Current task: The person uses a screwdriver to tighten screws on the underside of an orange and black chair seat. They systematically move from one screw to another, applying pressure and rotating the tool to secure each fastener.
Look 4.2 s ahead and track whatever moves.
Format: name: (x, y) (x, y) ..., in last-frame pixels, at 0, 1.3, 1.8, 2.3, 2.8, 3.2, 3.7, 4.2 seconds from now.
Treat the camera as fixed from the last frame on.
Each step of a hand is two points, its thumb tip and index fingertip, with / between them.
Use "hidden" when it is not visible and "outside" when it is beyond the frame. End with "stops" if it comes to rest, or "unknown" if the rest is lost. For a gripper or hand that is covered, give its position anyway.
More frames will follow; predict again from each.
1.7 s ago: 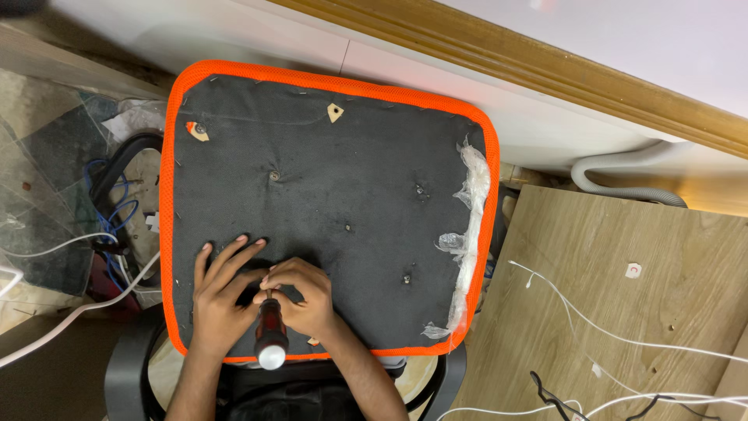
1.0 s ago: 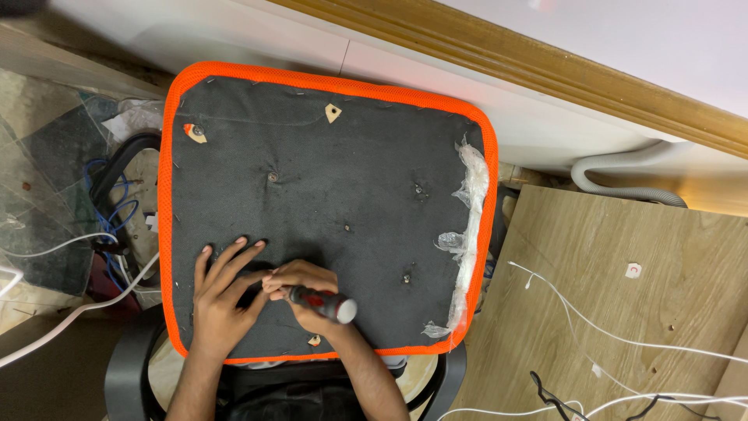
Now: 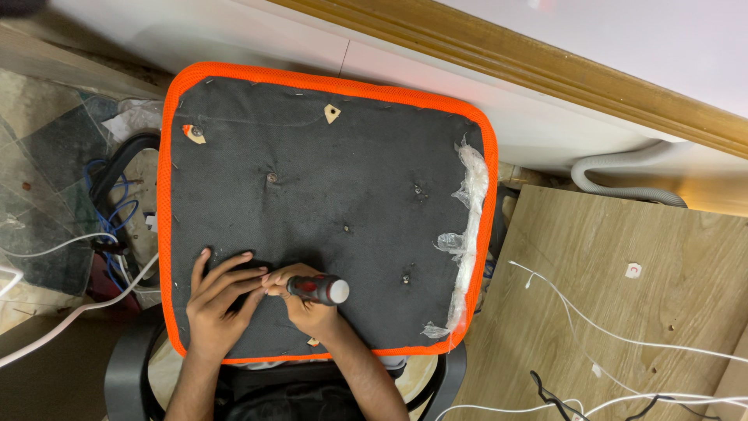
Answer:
red and black screwdriver: (309, 288) (268, 310) (235, 321) (274, 293) (291, 286) (282, 246) (292, 252) (295, 253)
left hand: (265, 286)/(263, 283) (269, 286)/(231, 244) (261, 289)/(242, 249) (261, 287)/(241, 250) (261, 285)/(242, 252) (261, 285)/(256, 258) (260, 286)/(264, 267) (266, 288)/(261, 280)
right hand: (275, 282)/(277, 281) (257, 287)/(254, 278) (255, 286)/(250, 284) (251, 298)/(256, 286) (268, 284)/(256, 267) (266, 291)/(264, 287) (264, 285)/(271, 265) (282, 282)/(303, 254)

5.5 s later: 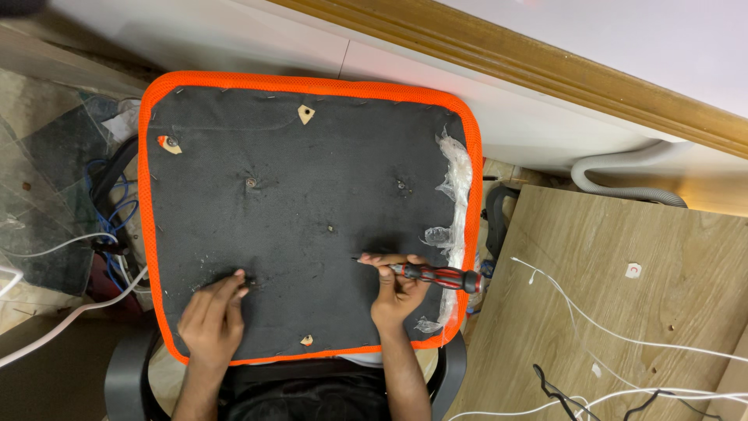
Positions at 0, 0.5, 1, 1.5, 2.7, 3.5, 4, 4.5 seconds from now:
red and black screwdriver: (423, 272) (421, 280) (408, 281) (393, 275) (331, 300) (298, 316) (268, 326) (256, 336)
left hand: (237, 284)/(237, 276) (244, 293)/(244, 286) (247, 292)/(257, 282) (249, 291)/(257, 284) (256, 293)/(246, 286) (247, 293)/(227, 266) (236, 293)/(226, 268) (239, 291)/(231, 266)
right hand: (383, 265)/(408, 253) (381, 272)/(405, 261) (367, 276)/(389, 262) (356, 275)/(374, 259) (295, 300)/(303, 285) (268, 305)/(274, 297) (250, 317)/(248, 303) (248, 308)/(249, 306)

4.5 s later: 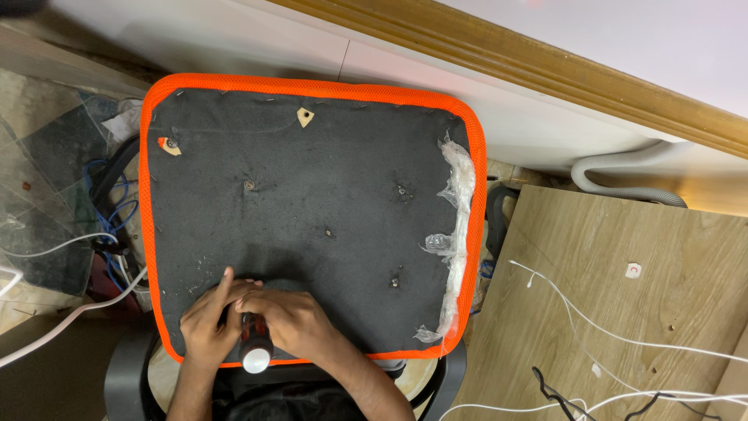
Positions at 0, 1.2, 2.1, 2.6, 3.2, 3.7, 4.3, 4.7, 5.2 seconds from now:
red and black screwdriver: (255, 336) (220, 337) (235, 334) (237, 329) (255, 328) (257, 326) (257, 318) (262, 326) (250, 332)
left hand: (238, 290)/(231, 265) (247, 294)/(240, 271) (249, 295)/(237, 268) (250, 294)/(238, 268) (249, 290)/(225, 262) (252, 291)/(231, 264) stops
right hand: (248, 307)/(248, 305) (243, 302)/(251, 299) (255, 295)/(249, 302) (253, 292)/(248, 297) (243, 305)/(252, 303) (244, 301)/(254, 302) (246, 299)/(242, 295) (245, 302)/(250, 300) (240, 301)/(255, 297)

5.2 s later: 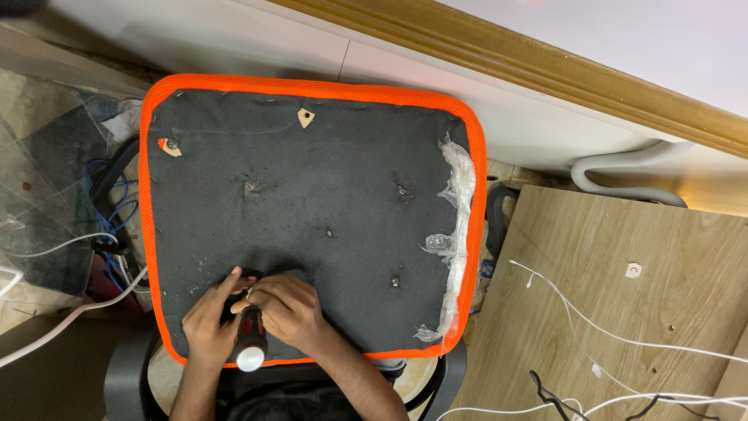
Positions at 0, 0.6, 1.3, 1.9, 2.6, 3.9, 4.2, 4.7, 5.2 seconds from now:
red and black screwdriver: (250, 332) (244, 335) (259, 326) (244, 320) (241, 315) (232, 335) (220, 334) (213, 312) (247, 329)
left hand: (254, 294)/(236, 266) (255, 295)/(213, 265) (254, 290)/(218, 261) stops
right hand: (240, 301)/(255, 297) (252, 297)/(250, 300) (251, 296)/(252, 300) (254, 295)/(246, 293) (254, 297)/(242, 294) (248, 298)/(242, 298) (245, 297)/(239, 301) (248, 291)/(238, 291) (251, 304)/(238, 295)

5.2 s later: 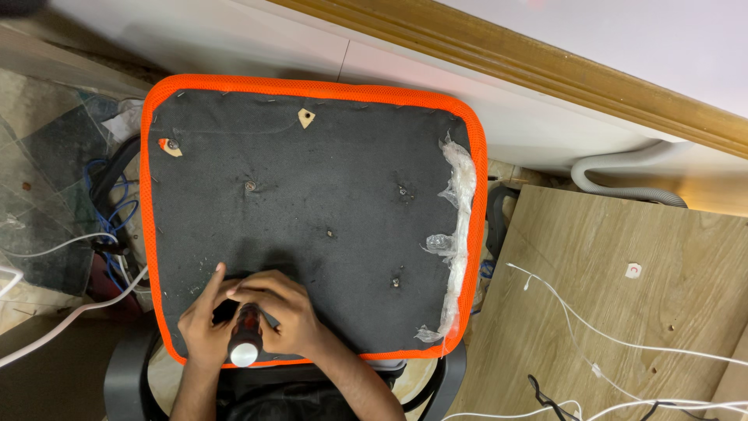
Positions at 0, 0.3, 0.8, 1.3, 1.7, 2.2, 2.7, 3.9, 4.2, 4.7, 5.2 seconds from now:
red and black screwdriver: (247, 330) (230, 335) (218, 326) (228, 318) (223, 318) (212, 332) (235, 331) (238, 337) (236, 338) (225, 340) (232, 335)
left hand: (249, 294)/(220, 263) (247, 297)/(223, 265) (250, 293)/(221, 264) (248, 295)/(217, 264) (242, 298)/(220, 262) (238, 290)/(222, 259) (246, 298)/(231, 269) (252, 299)/(254, 279) stops
right hand: (251, 305)/(237, 296) (247, 297)/(238, 299) (245, 297)/(236, 297) (247, 300)/(237, 294) (242, 308)/(233, 292) (238, 302)/(228, 294) (237, 304)/(233, 294) (234, 325)/(242, 311) (243, 329)/(229, 315) (237, 324)/(227, 312) (240, 323)/(228, 304)

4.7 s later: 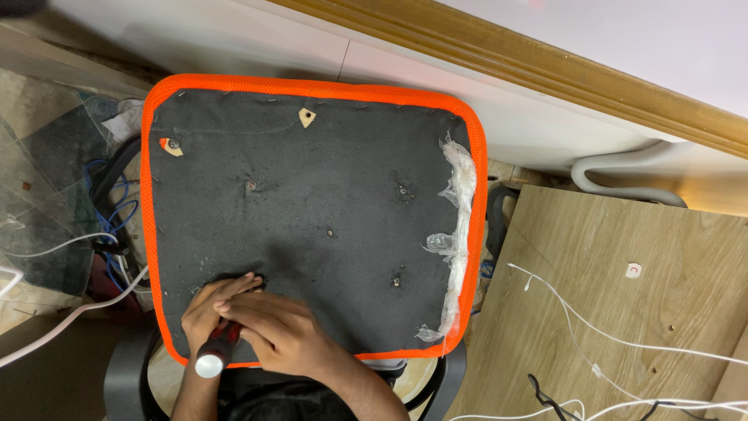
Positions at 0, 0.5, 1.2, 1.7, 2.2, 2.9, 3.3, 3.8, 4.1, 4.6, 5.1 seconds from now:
red and black screwdriver: (224, 339) (232, 334) (242, 330) (238, 327) (246, 330) (229, 327) (197, 313) (221, 323) (226, 324) (241, 327) (226, 320)
left hand: (252, 296)/(253, 277) (254, 297)/(254, 280) (260, 302)/(246, 275) (257, 301)/(246, 275) (261, 299)/(247, 273) (254, 296)/(249, 278) (253, 300)/(240, 286) (248, 295)/(242, 281) (250, 295)/(221, 262) (250, 295)/(219, 261) (246, 291)/(224, 265)
right hand: (237, 323)/(226, 311) (239, 322)/(227, 304) (241, 313)/(244, 301) (239, 317)/(246, 304) (238, 320)/(240, 303) (231, 316)/(238, 301) (233, 305)/(215, 290) (242, 307)/(218, 295) (251, 298)/(232, 292) (255, 300)/(229, 289) (250, 292)/(237, 290)

